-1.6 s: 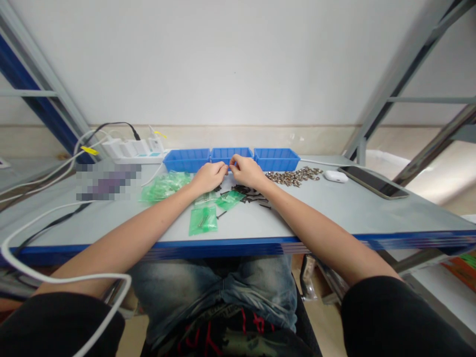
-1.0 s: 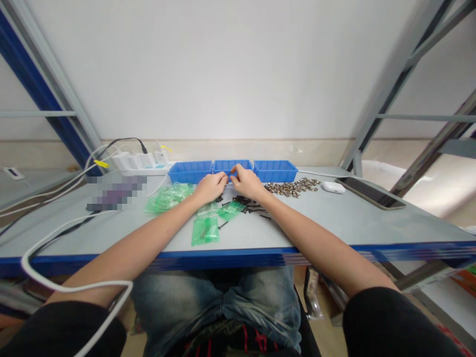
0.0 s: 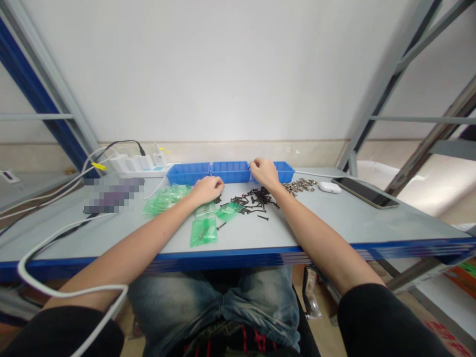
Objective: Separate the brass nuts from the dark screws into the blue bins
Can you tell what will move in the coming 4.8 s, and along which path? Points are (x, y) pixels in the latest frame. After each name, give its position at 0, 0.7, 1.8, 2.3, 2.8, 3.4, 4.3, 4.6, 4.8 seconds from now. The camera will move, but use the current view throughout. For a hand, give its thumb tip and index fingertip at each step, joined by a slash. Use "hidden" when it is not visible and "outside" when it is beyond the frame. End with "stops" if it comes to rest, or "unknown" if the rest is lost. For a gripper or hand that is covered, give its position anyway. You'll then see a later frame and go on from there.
dark screw: hidden (219, 186) (227, 180) stops
right hand: (253, 163)/(251, 170) (246, 167)/(247, 170) (229, 179)/(229, 184) (231, 182)/(228, 180) stops

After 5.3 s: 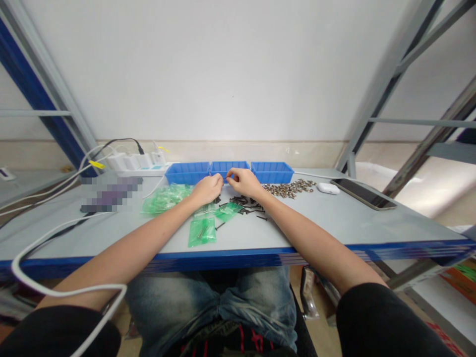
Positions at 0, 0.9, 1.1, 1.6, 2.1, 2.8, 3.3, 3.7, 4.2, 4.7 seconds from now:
dark screw: (225, 178) (247, 167) hidden hidden hidden hidden hidden hidden hidden hidden
small brass nut: hidden hidden hidden hidden (269, 181) (235, 184) stops
left hand: (222, 180)/(223, 186) (226, 179)/(224, 187) (226, 180)/(225, 187) (227, 182)/(225, 189) (229, 184)/(227, 189) (234, 189)/(235, 188) (234, 189)/(234, 189) (234, 185)/(235, 188) stops
right hand: (229, 179)/(226, 180) (247, 166)/(248, 170) (247, 167)/(250, 168) (277, 185)/(274, 186) (271, 182)/(269, 185) (237, 186)/(236, 186) (240, 187)/(234, 185) (239, 184)/(236, 184) (236, 184)/(236, 188) (234, 181)/(243, 190)

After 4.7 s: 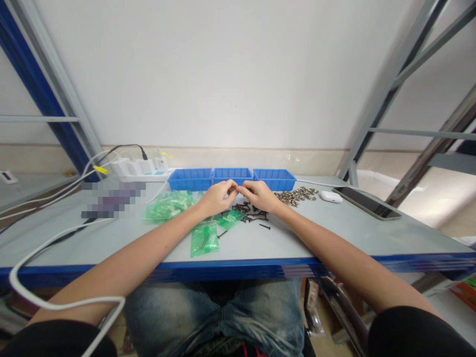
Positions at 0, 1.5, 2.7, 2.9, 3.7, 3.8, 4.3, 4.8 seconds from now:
small brass nut: (238, 188) (239, 186) (238, 190) (237, 188) (237, 189) (244, 183) (286, 167) hidden
left hand: (238, 191)/(238, 193) (234, 191)/(234, 192) (238, 194)/(237, 192) (237, 192)/(236, 192) (233, 191)/(231, 197) (226, 187)/(224, 191) (206, 196)/(210, 192) (213, 196)/(215, 195)
right hand: (237, 188)/(247, 197) (242, 187)/(239, 187) (239, 190)/(240, 192) (239, 190)/(238, 190) (240, 191)/(238, 190) (245, 183)/(245, 185) (287, 167)/(287, 169) (287, 170)/(287, 172)

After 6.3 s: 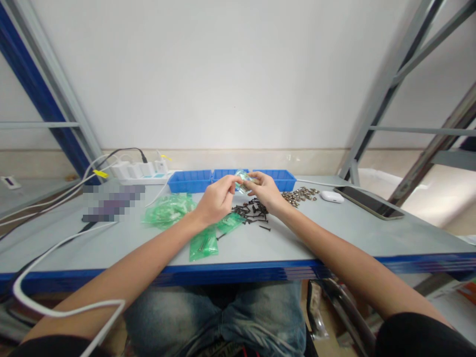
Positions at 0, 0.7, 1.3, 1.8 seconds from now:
left hand: (228, 192)/(242, 184) (233, 178)/(235, 189) (229, 192)/(237, 187) (233, 183)/(229, 184)
right hand: (240, 181)/(244, 177) (242, 189)/(237, 189) (241, 179)/(241, 190) (241, 189)/(230, 184)

